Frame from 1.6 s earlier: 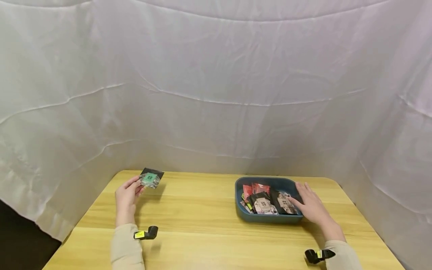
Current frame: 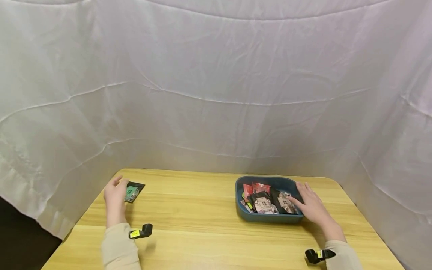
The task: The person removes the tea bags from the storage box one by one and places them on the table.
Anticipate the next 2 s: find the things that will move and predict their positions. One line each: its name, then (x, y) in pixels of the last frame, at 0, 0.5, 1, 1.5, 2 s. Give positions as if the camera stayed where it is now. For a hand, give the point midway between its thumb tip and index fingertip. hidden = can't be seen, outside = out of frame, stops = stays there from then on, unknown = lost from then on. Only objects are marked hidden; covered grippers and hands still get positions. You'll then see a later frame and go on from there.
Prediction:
left hand: (124, 177) (156, 161) (196, 161) (235, 177) (259, 189)

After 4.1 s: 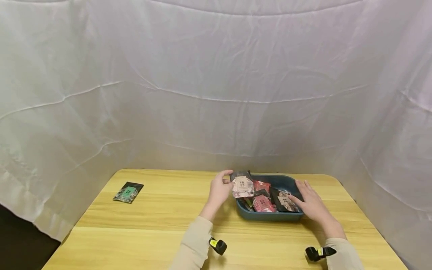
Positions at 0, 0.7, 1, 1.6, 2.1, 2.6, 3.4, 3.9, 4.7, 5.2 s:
pale pink and black tea bag: (242, 184) (210, 177) (198, 177) (171, 185) (161, 191) (161, 191) stops
left hand: (233, 178) (202, 169) (191, 170) (162, 180) (154, 186) (153, 184) (172, 167) (204, 165) (253, 186) (257, 194)

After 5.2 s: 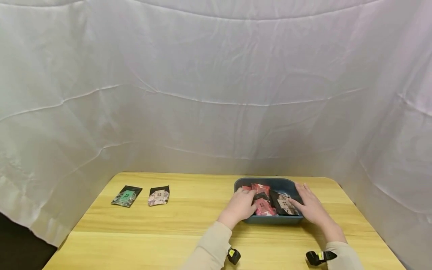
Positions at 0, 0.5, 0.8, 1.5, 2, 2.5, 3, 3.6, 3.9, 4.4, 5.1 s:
rose red and black tea bag: (263, 205) (264, 204) (263, 203) (246, 193) (211, 183) (192, 191) (186, 195) stops
left hand: (257, 197) (259, 199) (258, 199) (240, 183) (205, 171) (187, 178) (181, 181) (182, 178) (188, 172) (209, 168) (249, 178)

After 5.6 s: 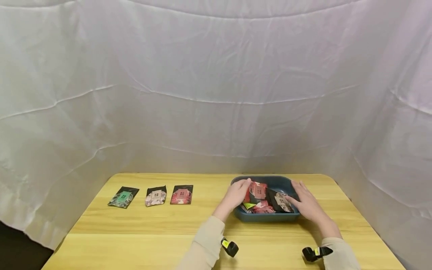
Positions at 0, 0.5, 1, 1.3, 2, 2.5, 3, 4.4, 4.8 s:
dark red and black tea bag: (258, 191) (258, 191) (258, 189) (253, 186) (229, 180) (211, 182) (210, 193) stops
left hand: (252, 179) (254, 181) (256, 185) (252, 183) (223, 176) (207, 179) (207, 189) (220, 182) (238, 178)

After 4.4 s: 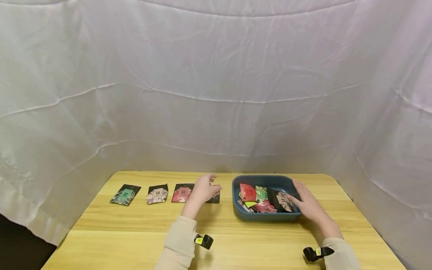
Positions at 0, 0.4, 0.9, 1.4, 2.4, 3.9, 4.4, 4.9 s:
bright red and black tea bag: (248, 194) (248, 194) (248, 194) (249, 190) (253, 189) (211, 181) (181, 188) (142, 201)
left hand: (222, 181) (239, 177) (252, 185) (256, 194) (253, 190) (204, 177) (172, 180) (136, 188)

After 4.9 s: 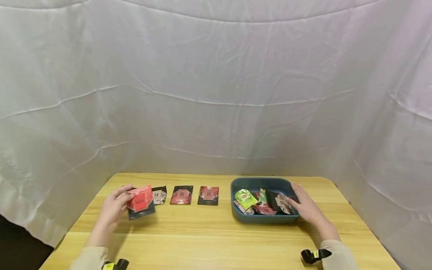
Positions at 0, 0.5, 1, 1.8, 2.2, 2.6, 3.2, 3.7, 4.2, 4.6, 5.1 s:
bright red and black tea bag: (141, 202) (123, 215) (109, 225) stops

